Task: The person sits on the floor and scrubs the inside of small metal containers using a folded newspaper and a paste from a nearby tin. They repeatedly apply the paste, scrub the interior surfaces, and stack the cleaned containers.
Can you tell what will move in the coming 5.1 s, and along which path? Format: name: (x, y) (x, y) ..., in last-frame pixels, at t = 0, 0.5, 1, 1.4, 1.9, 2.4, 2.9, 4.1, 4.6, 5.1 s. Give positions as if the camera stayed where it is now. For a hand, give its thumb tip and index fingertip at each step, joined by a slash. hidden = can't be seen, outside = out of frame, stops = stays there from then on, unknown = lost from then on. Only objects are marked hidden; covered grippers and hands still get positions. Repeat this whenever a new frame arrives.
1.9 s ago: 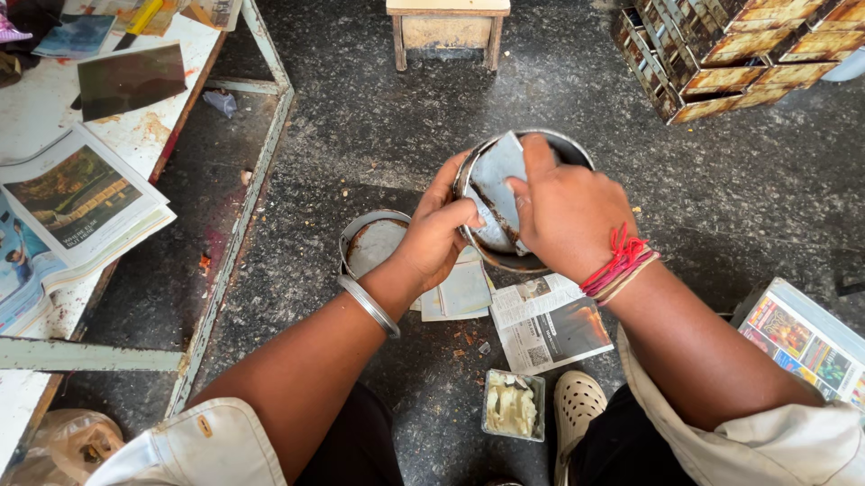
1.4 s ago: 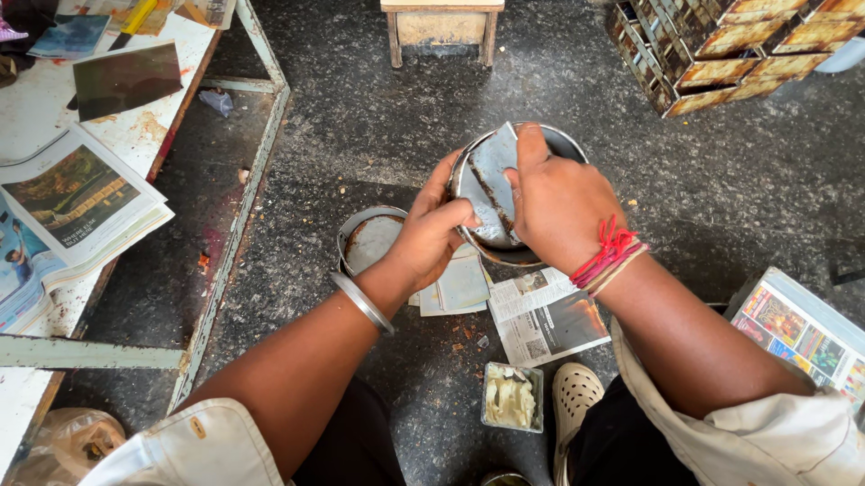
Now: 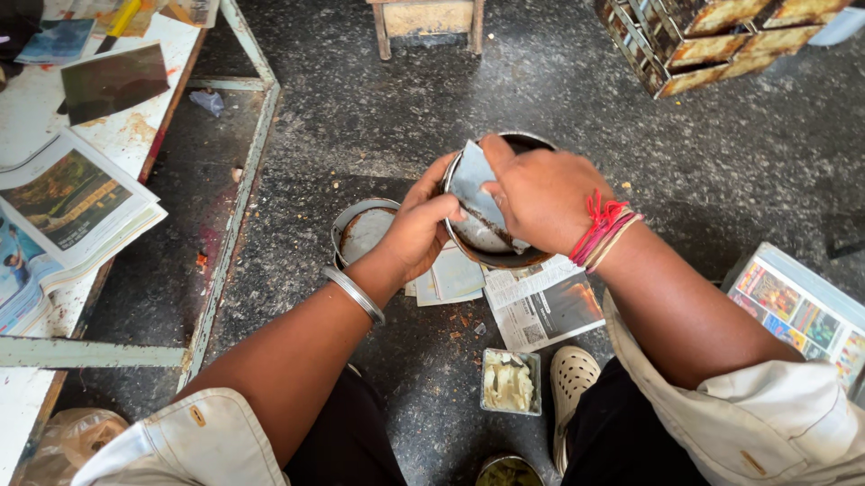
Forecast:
round metal cake tin: (508, 200) (493, 209) (490, 187) (486, 196) (493, 184) (488, 197) (499, 189) (485, 235) (490, 196) (496, 189)
flat metal scraper sheet: (476, 185) (459, 192) (459, 172) (450, 190) (462, 170) (455, 194) (464, 173) (454, 231) (458, 188) (476, 177)
left hand: (457, 212)/(468, 154) (413, 142)/(467, 148) (374, 132)/(467, 136) (404, 124)/(470, 144) (419, 133)/(465, 132) (402, 119)/(454, 132) (429, 125)/(474, 120) (448, 147)/(491, 166) (406, 125)/(467, 128) (420, 135)/(472, 122)
right hand: (491, 192)/(502, 157) (475, 199)/(487, 165) (476, 180)/(492, 138) (463, 195)/(474, 159) (477, 172)/(490, 136) (468, 194)/(462, 156) (476, 175)/(491, 129) (456, 240)/(455, 202) (465, 189)/(482, 149) (486, 173)/(506, 129)

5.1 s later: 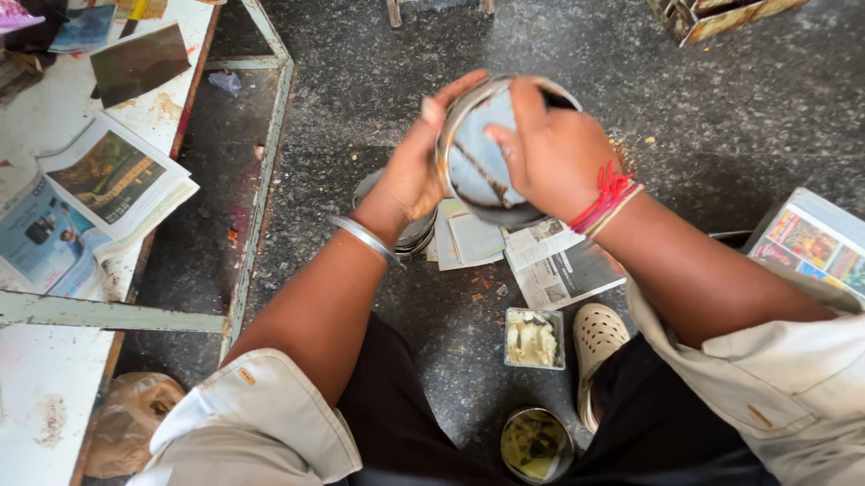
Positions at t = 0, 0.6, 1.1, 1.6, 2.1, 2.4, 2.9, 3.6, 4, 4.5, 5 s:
round metal cake tin: (508, 150) (500, 127) (500, 121) (498, 114) (499, 116) (494, 122) (489, 136) (487, 148) (486, 131) (479, 145) (485, 133)
flat metal scraper sheet: (487, 138) (488, 114) (479, 103) (477, 90) (469, 103) (462, 116) (456, 135) (463, 152) (468, 121) (447, 144) (456, 122)
left hand: (428, 92)/(482, 79) (442, 86)/(467, 66) (431, 81)/(466, 69) (422, 82)/(451, 72) (425, 91)/(446, 74) (421, 89)/(451, 78) (409, 82)/(461, 84) (418, 85)/(466, 95) (441, 135)/(445, 74) (376, 73)/(453, 74) (393, 82)/(448, 66)
right hand: (497, 133)/(519, 85) (508, 120)/(526, 82) (501, 122)/(503, 44) (504, 110)/(509, 18) (490, 115)/(487, 29) (485, 122)/(472, 39) (477, 143)/(450, 66) (479, 160)/(436, 91) (478, 126)/(471, 48) (464, 150)/(439, 85) (470, 122)/(463, 47)

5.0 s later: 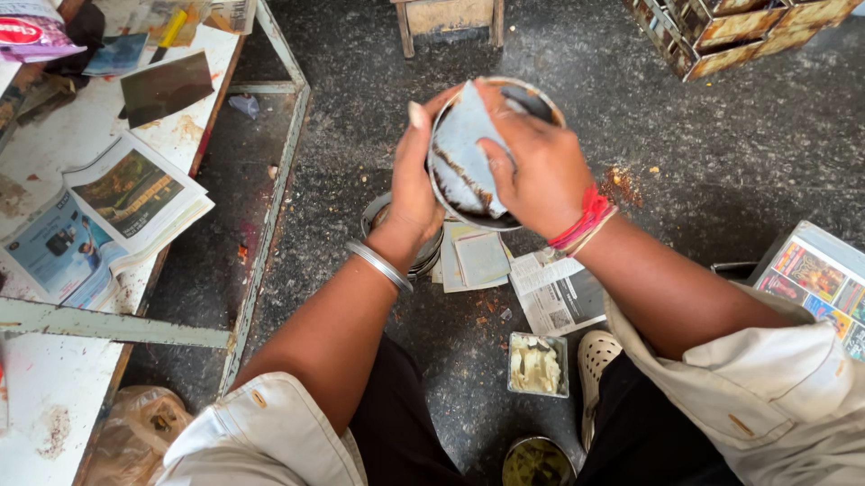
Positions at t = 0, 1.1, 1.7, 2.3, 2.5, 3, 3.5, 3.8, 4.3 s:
round metal cake tin: (497, 153) (498, 148) (492, 164) (502, 157) (499, 153) (502, 162) (504, 158) (503, 171) (498, 200)
flat metal scraper sheet: (469, 143) (469, 146) (472, 169) (474, 158) (473, 153) (479, 162) (477, 151) (475, 172) (470, 198)
left hand: (410, 104)/(463, 88) (434, 104)/(461, 81) (413, 103)/(476, 95) (437, 107)/(470, 95) (426, 104)/(455, 78) (443, 117)/(477, 94) (439, 110)/(470, 92) (442, 120)/(481, 102) (475, 146)/(504, 128)
right hand: (482, 143)/(477, 73) (483, 150)/(470, 82) (486, 170)/(454, 112) (486, 159)/(465, 92) (485, 151)/(465, 94) (490, 161)/(469, 100) (492, 153)/(481, 81) (488, 181)/(457, 126) (482, 201)/(470, 168)

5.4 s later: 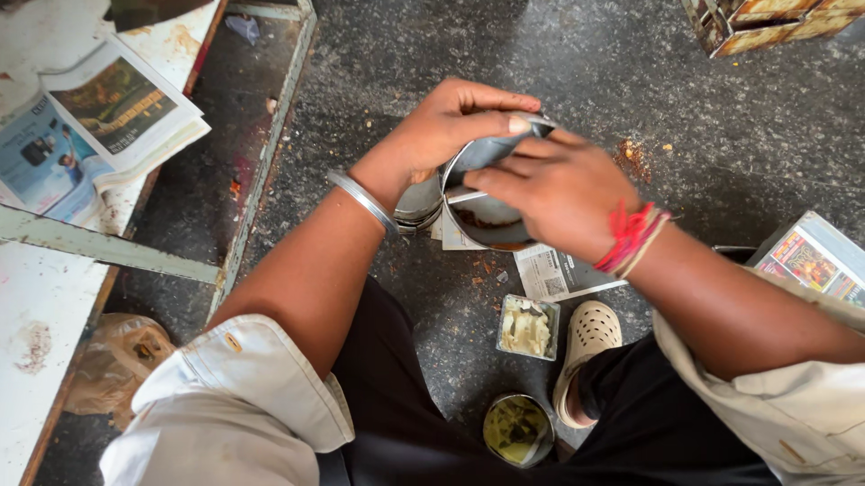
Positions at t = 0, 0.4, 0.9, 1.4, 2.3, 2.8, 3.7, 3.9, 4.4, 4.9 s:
round metal cake tin: (497, 182) (494, 181) (435, 202) (411, 270) (424, 291) (428, 284) (440, 287) (434, 285) (470, 232) (477, 190)
flat metal scraper sheet: (470, 192) (489, 220) (508, 181) (462, 266) (464, 327) (465, 296) (459, 340) (477, 319) (503, 282) (521, 220)
left hand: (517, 127)/(535, 109) (509, 153)/(534, 111) (454, 160)/(455, 141) (444, 235)/(430, 223) (447, 256)/(442, 255) (452, 246)/(448, 234) (461, 254)/(447, 241) (463, 256)/(450, 243) (479, 203)/(515, 184) (483, 186)/(492, 151)
right hand: (515, 196)/(474, 178) (535, 194)/(486, 207) (535, 187)/(518, 161) (505, 273)/(480, 251) (463, 320)/(468, 303) (497, 301)/(479, 269) (448, 331)/(456, 328) (480, 309)/(491, 286) (503, 276)/(512, 257) (531, 221)/(549, 207)

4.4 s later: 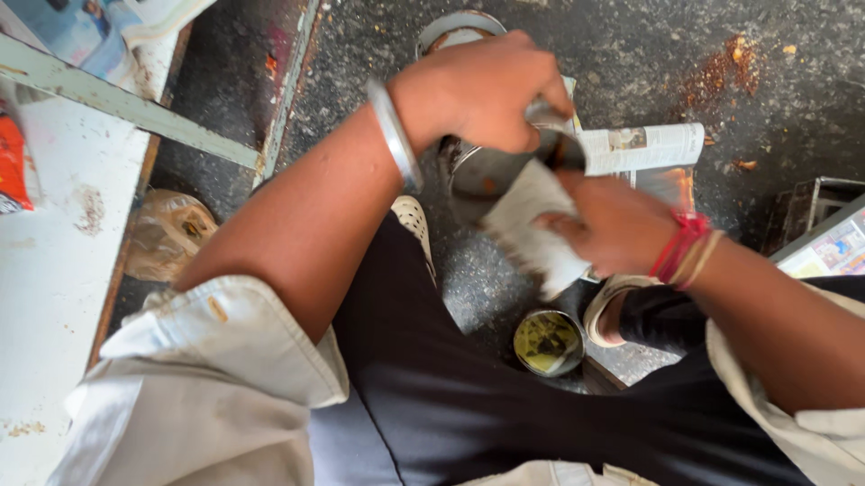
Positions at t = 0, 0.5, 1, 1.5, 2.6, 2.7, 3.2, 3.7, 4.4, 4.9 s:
round metal cake tin: (507, 165) (523, 113) (540, 88) (498, 106) (548, 83) (549, 77) (529, 55) (528, 66) (526, 101) (518, 93)
flat metal scraper sheet: (535, 227) (570, 156) (535, 195) (668, 69) (749, 39) (739, 55) (690, 75) (677, 88) (663, 84) (671, 86)
left hand: (524, 130)/(573, 109) (531, 108)/(551, 63) (552, 92)/(558, 48) (483, 55)/(488, 29) (523, 39)/outside (524, 33)/outside (496, 15)/outside (503, 35)/outside (491, 71)/(523, 16) (482, 43)/(511, 2)
right hand: (537, 221)/(551, 199) (581, 158)/(607, 143) (537, 181)/(536, 194) (683, 77)/(692, 38) (773, 27)/outside (763, 43)/outside (708, 75)/(772, 2) (693, 76)/(730, 18) (678, 75)/(713, 21) (658, 83)/(717, 18)

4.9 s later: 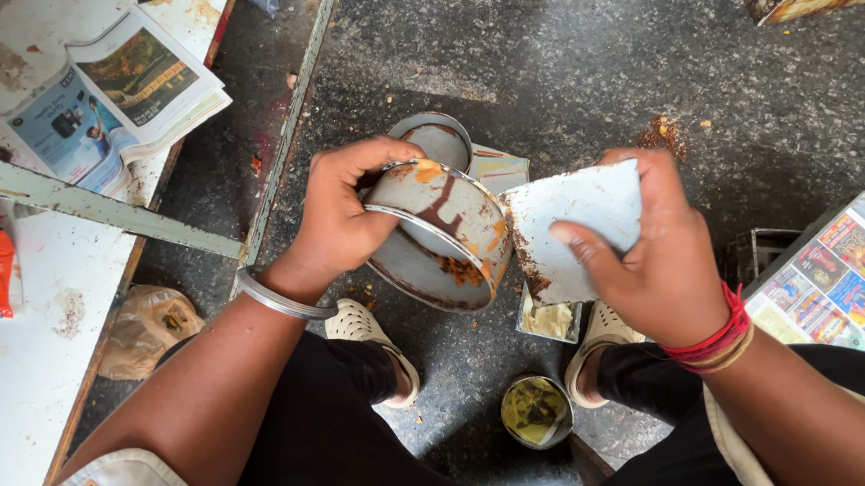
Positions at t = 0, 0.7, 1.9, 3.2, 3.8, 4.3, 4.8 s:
round metal cake tin: (438, 234) (447, 240) (456, 247) (459, 256) (467, 264) (464, 253) (460, 253)
flat metal scraper sheet: (573, 231) (584, 214) (568, 219) (532, 252) (539, 246) (535, 255) (535, 256)
left hand: (400, 192)/(419, 158) (423, 193)/(436, 160) (436, 226)/(449, 180) (465, 248)/(455, 204) (467, 257)/(475, 202) (474, 239)/(461, 198) (463, 240)/(455, 199)
right hand: (561, 228)/(604, 172) (562, 233)/(614, 164) (546, 235)/(600, 177) (505, 272)/(546, 209) (517, 273)/(564, 201) (517, 290)/(556, 208) (519, 288)/(555, 217)

